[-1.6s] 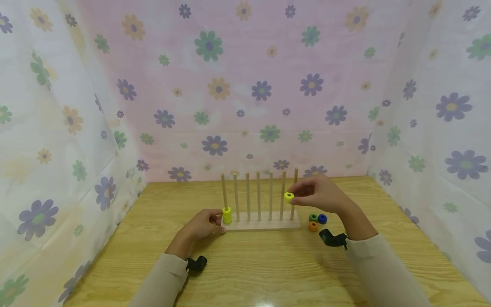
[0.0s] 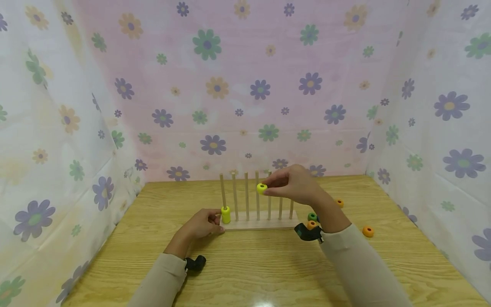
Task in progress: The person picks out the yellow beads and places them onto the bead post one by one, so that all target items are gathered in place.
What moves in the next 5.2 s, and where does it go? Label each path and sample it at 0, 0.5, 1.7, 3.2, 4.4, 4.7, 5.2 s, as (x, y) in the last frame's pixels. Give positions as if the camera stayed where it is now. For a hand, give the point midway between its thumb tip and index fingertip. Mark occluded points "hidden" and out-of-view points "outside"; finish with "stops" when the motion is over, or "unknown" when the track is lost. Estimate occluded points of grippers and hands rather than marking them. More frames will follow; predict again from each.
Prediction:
yellow bead: (262, 188) (253, 188) (241, 179) (224, 173) stops
right hand: (268, 190) (259, 190) (246, 182) (228, 175) stops

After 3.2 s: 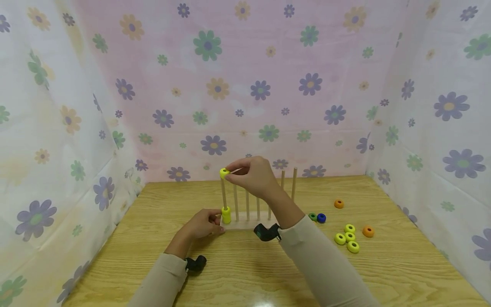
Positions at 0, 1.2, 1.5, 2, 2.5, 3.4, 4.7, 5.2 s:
yellow bead: (225, 173) (222, 171) (221, 172) (222, 173) (220, 174) (221, 179) (225, 205) (225, 205)
right hand: (229, 175) (227, 174) (227, 174) (226, 175) (227, 176) (227, 175) (237, 180) (250, 192)

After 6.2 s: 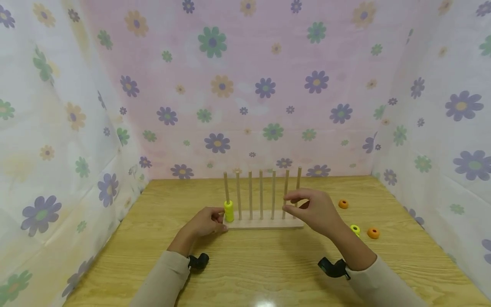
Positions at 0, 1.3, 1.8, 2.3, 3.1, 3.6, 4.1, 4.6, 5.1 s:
yellow bead: (355, 229) (355, 229) (355, 229) (355, 229) (354, 230) (354, 228) (354, 224) (353, 219) (349, 213)
right hand: (288, 206) (340, 214) (356, 221) (360, 227) (359, 231) (360, 229) (360, 224) (358, 220) (354, 215)

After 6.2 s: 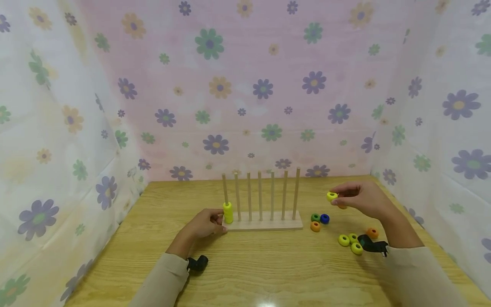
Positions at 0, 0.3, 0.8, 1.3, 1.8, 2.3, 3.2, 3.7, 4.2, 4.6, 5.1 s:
yellow bead: (332, 196) (326, 191) (316, 186) (306, 181) (295, 177) (284, 175) (262, 172) (249, 172) (239, 173) (232, 172) (227, 172)
right hand: (337, 197) (331, 193) (321, 188) (312, 183) (300, 178) (289, 177) (265, 174) (252, 173) (243, 175) (235, 174) (230, 174)

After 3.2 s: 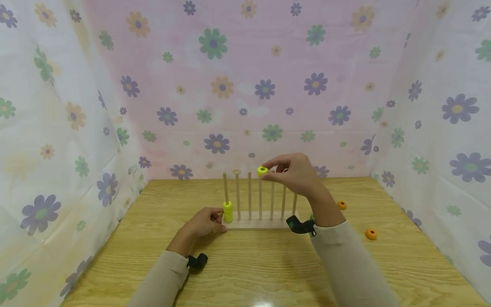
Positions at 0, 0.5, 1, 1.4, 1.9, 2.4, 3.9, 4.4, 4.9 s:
yellow bead: (262, 171) (250, 171) (240, 172) (233, 171) (227, 172) (226, 169) stops
right hand: (266, 173) (253, 173) (244, 174) (237, 174) (231, 173) stops

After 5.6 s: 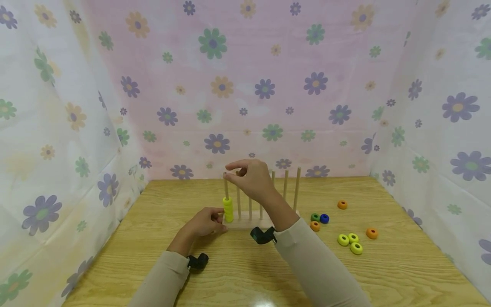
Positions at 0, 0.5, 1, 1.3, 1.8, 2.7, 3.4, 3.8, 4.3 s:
right hand: (228, 173) (231, 174) (240, 183) (249, 189) (265, 202) (291, 203) (320, 211) (337, 219) (351, 224)

